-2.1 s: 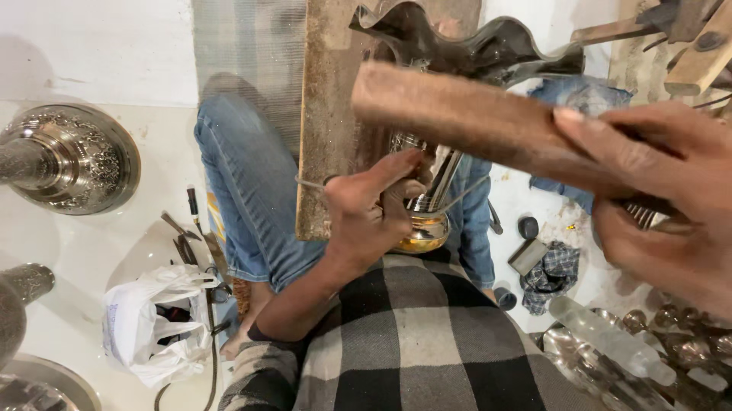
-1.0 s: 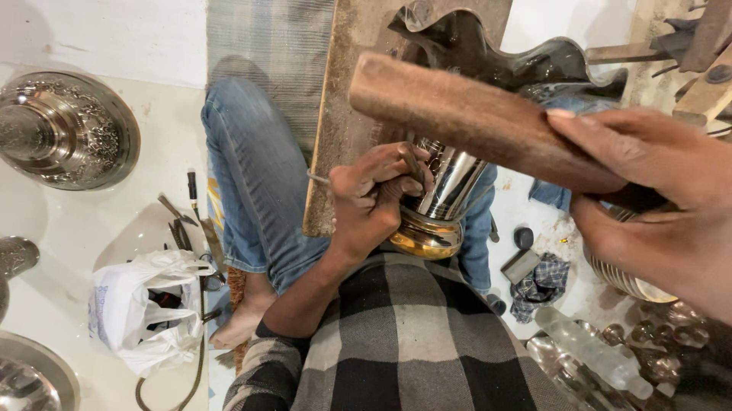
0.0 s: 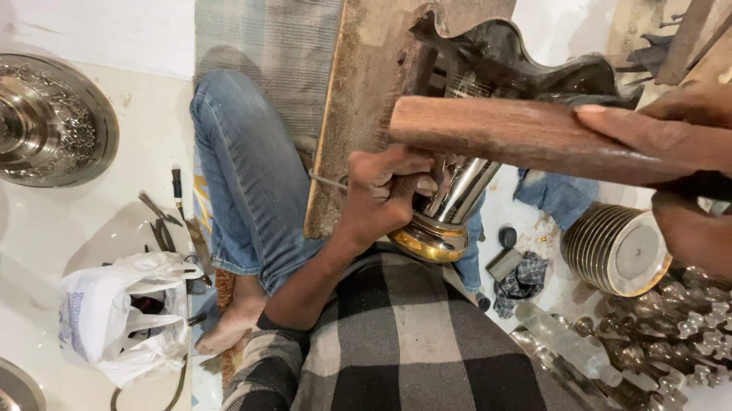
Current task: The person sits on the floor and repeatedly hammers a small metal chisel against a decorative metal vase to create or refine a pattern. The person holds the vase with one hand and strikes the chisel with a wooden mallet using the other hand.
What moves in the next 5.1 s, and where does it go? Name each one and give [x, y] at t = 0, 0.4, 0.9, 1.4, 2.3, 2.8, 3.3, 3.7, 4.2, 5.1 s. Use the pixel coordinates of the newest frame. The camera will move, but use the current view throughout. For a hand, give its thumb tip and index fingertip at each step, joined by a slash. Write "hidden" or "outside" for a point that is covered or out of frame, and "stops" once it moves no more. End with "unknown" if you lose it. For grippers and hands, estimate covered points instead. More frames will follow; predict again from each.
wooden mallet stick: [543, 139] [626, 86] [485, 262] [380, 285] [482, 154] [479, 133] [535, 226] [494, 252] [490, 241] [564, 154]
small metal chisel: [405, 146] [398, 136] [376, 171] [349, 154] [419, 156] [446, 175] [468, 190] [475, 208] [480, 207] [456, 156]
metal vase with ruffled rim: [475, 148] [475, 148] [433, 152] [420, 134] [458, 136] stops
left hand: [423, 167]/[441, 161] [407, 151]/[409, 118] [388, 188]/[379, 152] [366, 171]/[353, 136] [397, 160]/[423, 132] [398, 190]/[431, 149] [420, 160]/[463, 168] [467, 183]/[493, 207] [460, 167]/[491, 197] [460, 163]/[498, 115]
right hand: [656, 192]/[598, 114] [631, 180]/[659, 97] [415, 263]/[434, 241] [408, 235]/[430, 205] [490, 212]/[526, 159] [572, 200]/[561, 131] [507, 249]/[538, 229] [456, 270]/[479, 255] [475, 261]/[487, 256] [491, 197]/[514, 175]

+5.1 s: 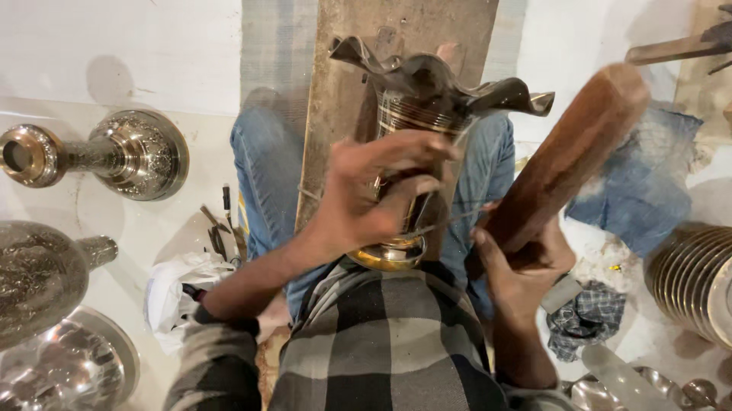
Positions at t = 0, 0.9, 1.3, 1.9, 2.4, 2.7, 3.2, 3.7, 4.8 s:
wooden mallet stick: [557, 169] [528, 264] [500, 246] [570, 217] [510, 170] [469, 173] [516, 267] [433, 165] [557, 141]
small metal chisel: [409, 174] [465, 211] [465, 199] [462, 198] [435, 186] [419, 187] [390, 188] [394, 213] [434, 201]
metal vase with ruffled rim: [414, 154] [414, 154] [414, 154] [414, 154] [414, 154] [414, 154] [420, 170] [429, 164] [429, 164]
left hand: [422, 181]/[442, 132] [426, 191]/[472, 201] [422, 181]/[476, 189] [404, 194]/[457, 179] [393, 210]/[431, 176] [389, 213]/[416, 168] [397, 196]/[396, 169] [379, 203]/[388, 187] [389, 234]/[427, 196]
right hand: [478, 218]/[502, 194] [475, 273]/[496, 261] [496, 280]/[522, 257] [539, 270]/[568, 228] [569, 240]/[585, 174] [578, 230]/[539, 153] [452, 257]/[470, 241] [549, 241]/[553, 180] [563, 247]/[579, 190]

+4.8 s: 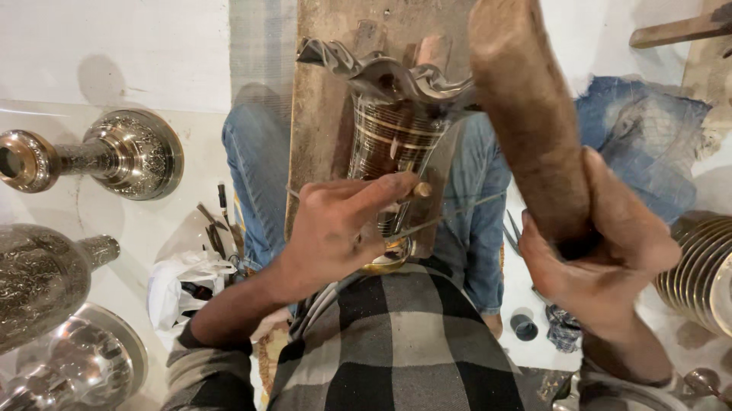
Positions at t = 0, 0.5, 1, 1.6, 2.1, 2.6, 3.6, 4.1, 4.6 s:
wooden mallet stick: [535, 126] [541, 273] [483, 267] [552, 235] [506, 220] [478, 126] [414, 142] [398, 159] [401, 201]
small metal chisel: [412, 192] [443, 233] [439, 245] [447, 215] [440, 212] [401, 183] [364, 181] [385, 211] hidden
left hand: [368, 227]/[404, 187] [405, 203]/[454, 214] [424, 207]/[449, 230] [395, 184]/[474, 204] [402, 196]/[462, 206] [384, 212]/[394, 168] [373, 195]/[357, 160] [365, 213]/[383, 186] [374, 226]/[381, 210]
right hand: [544, 235]/[557, 176] [477, 277]/[508, 253] [465, 284]/[503, 267] [490, 269]/[519, 248] [518, 272]/[547, 236] [556, 218]/[534, 126] [460, 199]/[425, 98] [511, 223]/[505, 158] [505, 213]/[463, 182]

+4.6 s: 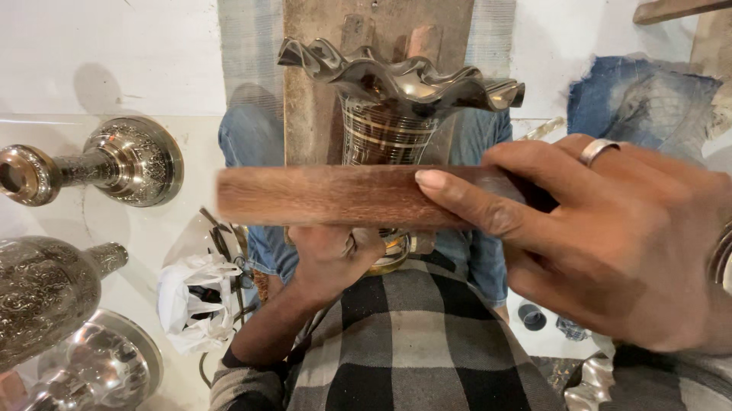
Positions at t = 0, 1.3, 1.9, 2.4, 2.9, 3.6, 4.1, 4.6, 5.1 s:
wooden mallet stick: [377, 196] [492, 247] [480, 224] [522, 254] [508, 201] [507, 206] [521, 221] [491, 135] [415, 122]
small metal chisel: hidden [439, 227] [441, 217] [441, 222] [427, 194] [428, 204] [441, 209] [412, 177] [376, 172]
left hand: [362, 220]/[367, 204] [402, 203]/[443, 213] [396, 200]/[458, 214] [397, 208]/[439, 218] [395, 212]/[428, 186] [366, 178]/[444, 185] [389, 182]/[461, 194] [379, 197]/[411, 157] [364, 195]/[372, 165]
right hand: [485, 204]/[434, 176] [463, 278]/[490, 259] [452, 264]/[490, 230] [465, 266]/[488, 254] [523, 259]/[561, 210] [489, 260]/[528, 218] [527, 265]/[559, 228] [538, 208]/[543, 112] [545, 186]/[471, 99]

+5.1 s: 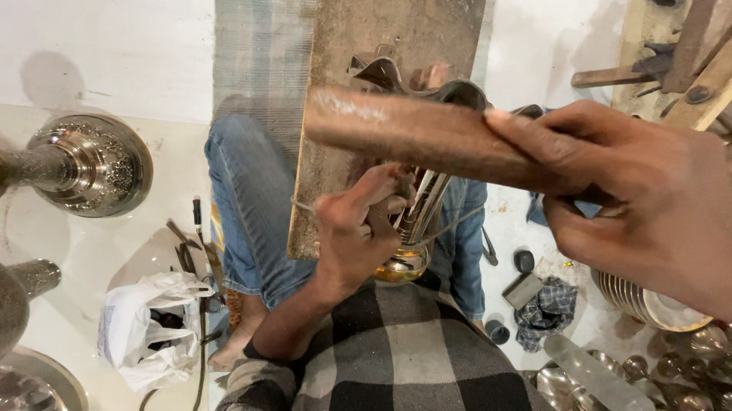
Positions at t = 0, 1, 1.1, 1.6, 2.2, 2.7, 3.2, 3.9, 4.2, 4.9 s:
wooden mallet stick: [446, 139] [412, 142] [414, 169] [423, 121] [485, 222] [522, 225] [475, 262] [541, 251] [581, 179] [460, 137]
small metal chisel: [403, 183] [394, 193] [396, 192] [407, 189] [461, 194] [460, 203] [458, 229] [463, 215] [444, 193] [429, 181]
left hand: [387, 204]/[402, 176] [381, 191]/[392, 180] [380, 197]/[391, 183] [381, 213]/[397, 196] [410, 205]/[472, 172] [398, 190]/[447, 194] [422, 197]/[468, 220] [419, 187]/[476, 208] [394, 191]/[453, 178] [397, 190]/[427, 166]
right hand: [557, 199]/[505, 123] [544, 185]/[463, 115] [530, 187]/[441, 136] [547, 192]/[504, 101] [454, 265]/[480, 230] [527, 273]/[564, 240] [457, 284]/[487, 270] [510, 277]/[539, 254] [558, 254]/[595, 196] [528, 214]/[527, 145]

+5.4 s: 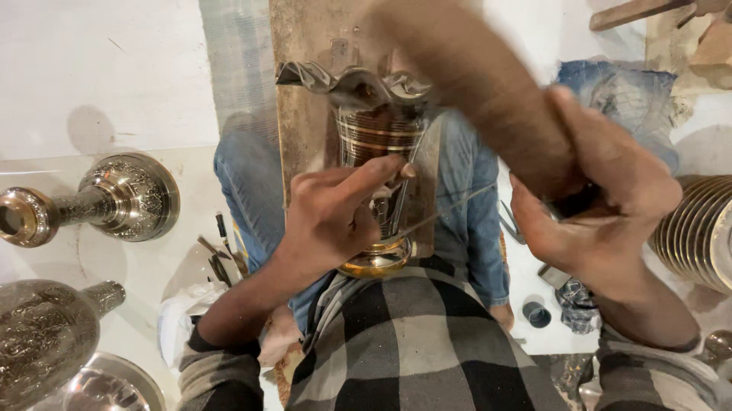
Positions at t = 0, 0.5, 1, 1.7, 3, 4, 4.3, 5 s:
wooden mallet stick: [492, 97] [454, 169] [481, 210] [476, 232] [521, 235] [388, 143] [409, 140] [599, 221]
small metal chisel: [400, 176] [421, 177] [440, 178] [445, 211] [448, 202] [363, 189] [371, 179] [434, 192]
left hand: [357, 205]/[394, 158] [365, 203]/[406, 177] [388, 167]/[445, 161] [421, 184]/[459, 201] [399, 170]/[458, 185] [350, 173]/[354, 160] [361, 188]/[377, 162] [374, 167]/[445, 178]
right hand: [509, 164]/[547, 44] [520, 232]/[522, 171] [462, 261]/[494, 216] [442, 262]/[475, 229] [484, 262]/[513, 236] [514, 165]/[418, 103] [529, 179]/[463, 125] [522, 257]/[546, 233]

